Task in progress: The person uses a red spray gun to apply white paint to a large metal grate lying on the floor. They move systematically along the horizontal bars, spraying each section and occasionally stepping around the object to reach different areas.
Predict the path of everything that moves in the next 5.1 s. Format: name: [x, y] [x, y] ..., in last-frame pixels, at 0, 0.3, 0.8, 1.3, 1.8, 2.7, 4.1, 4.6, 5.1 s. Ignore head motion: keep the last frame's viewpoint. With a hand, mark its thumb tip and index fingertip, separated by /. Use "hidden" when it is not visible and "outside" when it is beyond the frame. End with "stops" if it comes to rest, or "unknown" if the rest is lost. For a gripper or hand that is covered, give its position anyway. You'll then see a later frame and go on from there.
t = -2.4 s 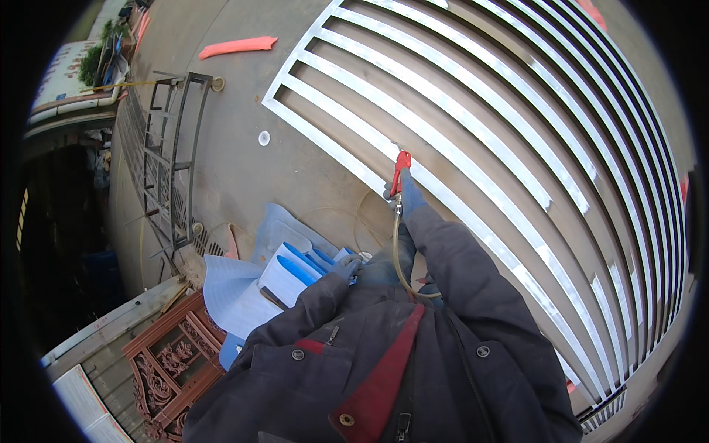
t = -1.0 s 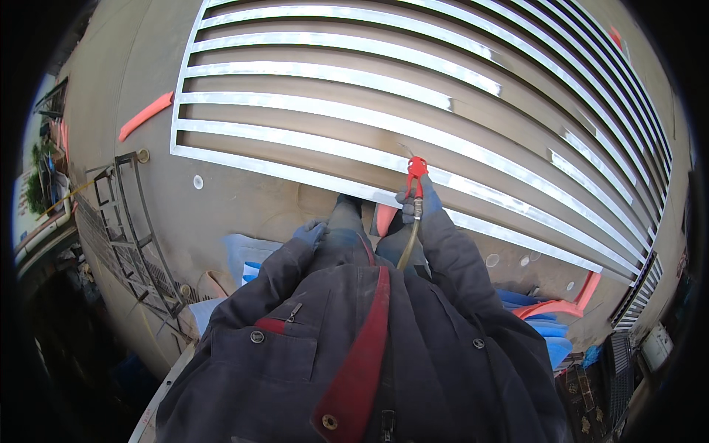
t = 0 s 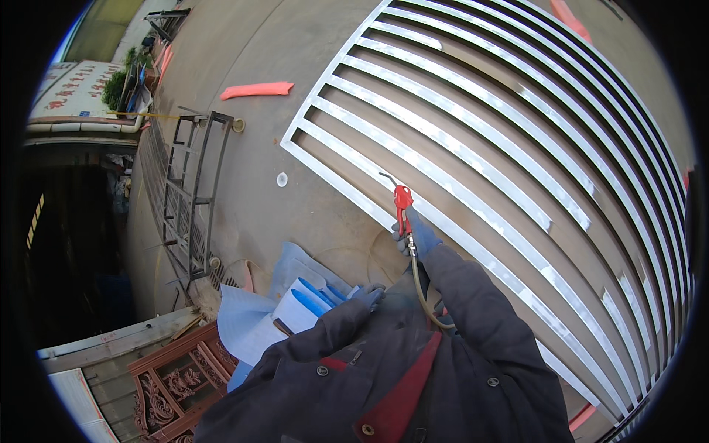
red spray gun with hose: [402, 199] [479, 183] [528, 238] [552, 242] [618, 345] [558, 310] [469, 261] [473, 230] [493, 228]
left hand: [382, 288]/[385, 288] [376, 283]/[381, 282] [391, 279]/[394, 278] [394, 283]/[397, 282] [386, 287]/[389, 286] [416, 306]/[419, 304] [355, 293]/[359, 291] [360, 293]/[364, 291] [359, 277]/[364, 276]
right hand: [415, 206]/[399, 227] [488, 191]/[461, 202] [540, 246]/[518, 252] [562, 256]/[540, 256] [621, 346]/[611, 331] [557, 317]/[537, 319] [467, 267]/[447, 278] [471, 234]/[453, 243] [490, 232]/[467, 240]

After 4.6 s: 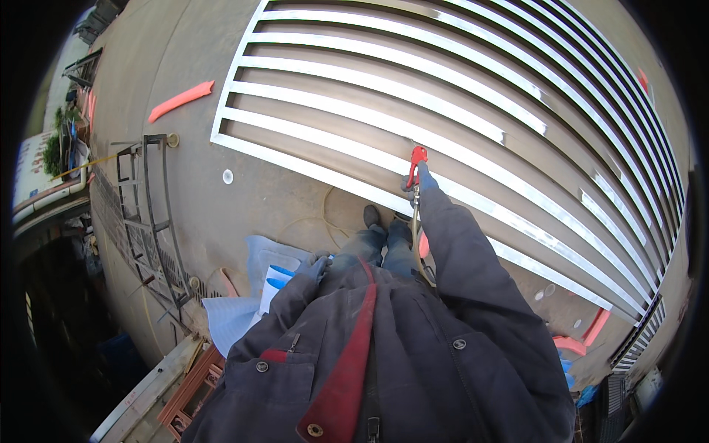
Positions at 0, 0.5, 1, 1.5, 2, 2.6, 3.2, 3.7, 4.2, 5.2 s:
red spray gun with hose: [419, 157] [440, 150] [392, 139] [399, 168] [414, 171] [434, 171] [383, 152] [368, 144] [352, 134] [285, 109]
left hand: [324, 258]/[328, 254] [318, 241]/[323, 239] [300, 206]/[305, 206] [313, 210]/[319, 210] [322, 217]/[327, 216] [320, 217]/[326, 215] [314, 222]/[320, 221] [307, 238]/[312, 238] [308, 246]/[314, 243] [285, 232]/[291, 234]
right hand: [418, 162]/[402, 178] [437, 154]/[416, 170] [406, 144]/[389, 166] [403, 172]/[394, 186] [403, 176]/[397, 193] [427, 173]/[415, 188] [381, 161]/[377, 181] [374, 141]/[373, 163] [356, 133]/[358, 152] [287, 112]/[286, 130]

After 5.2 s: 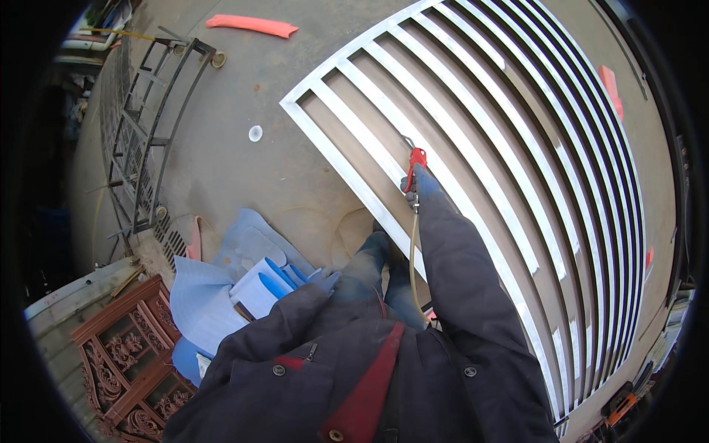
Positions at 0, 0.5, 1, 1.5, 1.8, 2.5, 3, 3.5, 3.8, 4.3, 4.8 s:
red spray gun with hose: [418, 159] [389, 133] [476, 248] [405, 252] [386, 213] [538, 355] [493, 255] [503, 228] [449, 153] [542, 283] [473, 165]
left hand: [340, 274]/[342, 276] [336, 262]/[339, 264] [346, 258]/[349, 259] [364, 266]/[365, 264] [356, 279]/[356, 275] [381, 279]/[381, 276] [402, 284]/[399, 280] [387, 242]/[388, 242] [364, 206]/[365, 207] [384, 216]/[385, 217] [368, 227]/[368, 226]
right hand: [418, 165]/[404, 182] [389, 140]/[377, 159] [472, 259]/[455, 266] [407, 263]/[398, 276] [386, 230]/[381, 240] [539, 347]/[529, 338] [490, 267]/[476, 271] [499, 234]/[482, 243] [451, 162]/[440, 179] [542, 278]/[526, 275] [469, 167]/[456, 182]

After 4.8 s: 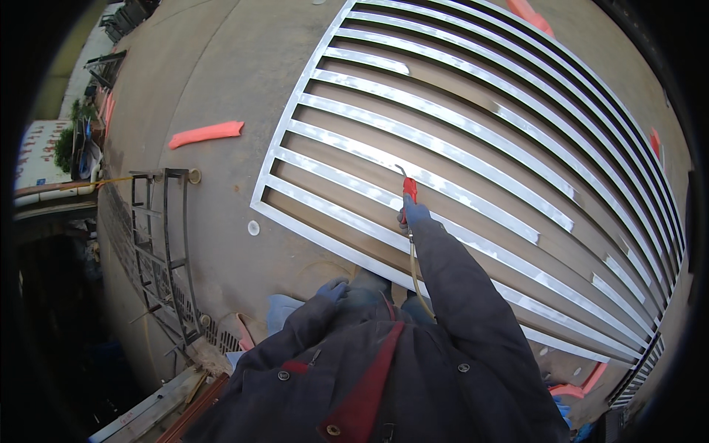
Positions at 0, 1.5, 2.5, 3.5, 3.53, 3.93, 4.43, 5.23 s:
red spray gun with hose: [410, 188] [360, 181] [353, 163] [422, 188] [434, 192] [551, 267] [438, 166] [416, 148]
left hand: [345, 283]/[348, 282] [344, 287]/[347, 284] [336, 286]/[340, 283] [357, 281]/[359, 278] [359, 282]/[362, 278] [365, 280]/[369, 279] [344, 278]/[347, 276] [340, 275]/[343, 274]
right hand: [406, 193]/[403, 211] [360, 188]/[356, 209] [349, 170]/[349, 192] [422, 195]/[411, 212] [438, 200]/[425, 215] [548, 256]/[538, 259] [448, 175]/[436, 187] [415, 146]/[409, 162]

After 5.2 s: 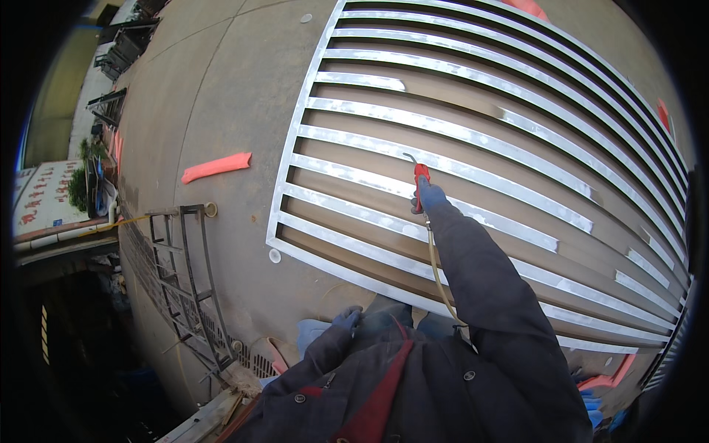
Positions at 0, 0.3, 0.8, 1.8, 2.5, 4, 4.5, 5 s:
red spray gun with hose: [421, 175] [371, 158] [374, 146] [520, 212] [472, 220] [367, 199] [347, 195] [346, 183]
left hand: [358, 310]/[361, 308] [355, 312]/[358, 309] [353, 314]/[357, 311] [359, 310]/[365, 307] [382, 317]/[385, 313] [354, 327]/[357, 324] stops
right hand: [419, 174]/[416, 190] [370, 158]/[367, 176] [368, 150]/[363, 169] [522, 216]/[507, 225] [473, 221]/[461, 232] [366, 201]/[367, 220] [346, 196]/[347, 215] [348, 180]/[346, 199]

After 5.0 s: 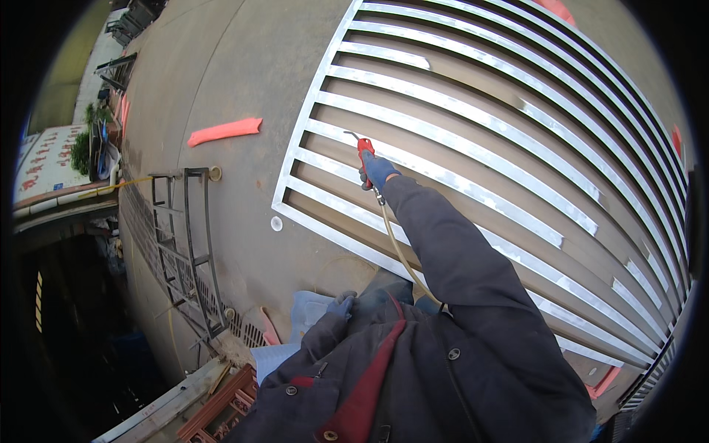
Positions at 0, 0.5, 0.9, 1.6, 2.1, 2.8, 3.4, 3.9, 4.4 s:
red spray gun with hose: [366, 150] [366, 166] [346, 171] [331, 206] [358, 214] [514, 330] [527, 261] [552, 229] [521, 255]
left hand: [351, 296]/[355, 294] [356, 296]/[359, 293] [347, 300]/[351, 296] [347, 299]/[352, 296] [359, 302]/[364, 299] [401, 305]/[404, 301] [403, 307]/[405, 303] [408, 287]/[411, 284] [393, 271]/[397, 269]
right hand: [368, 146]/[363, 167] [364, 167]/[363, 188] [347, 168]/[347, 188] [331, 210]/[333, 227] [360, 221]/[364, 236] [518, 328]/[506, 334] [530, 272]/[511, 273] [552, 228]/[538, 235] [525, 262]/[510, 268]

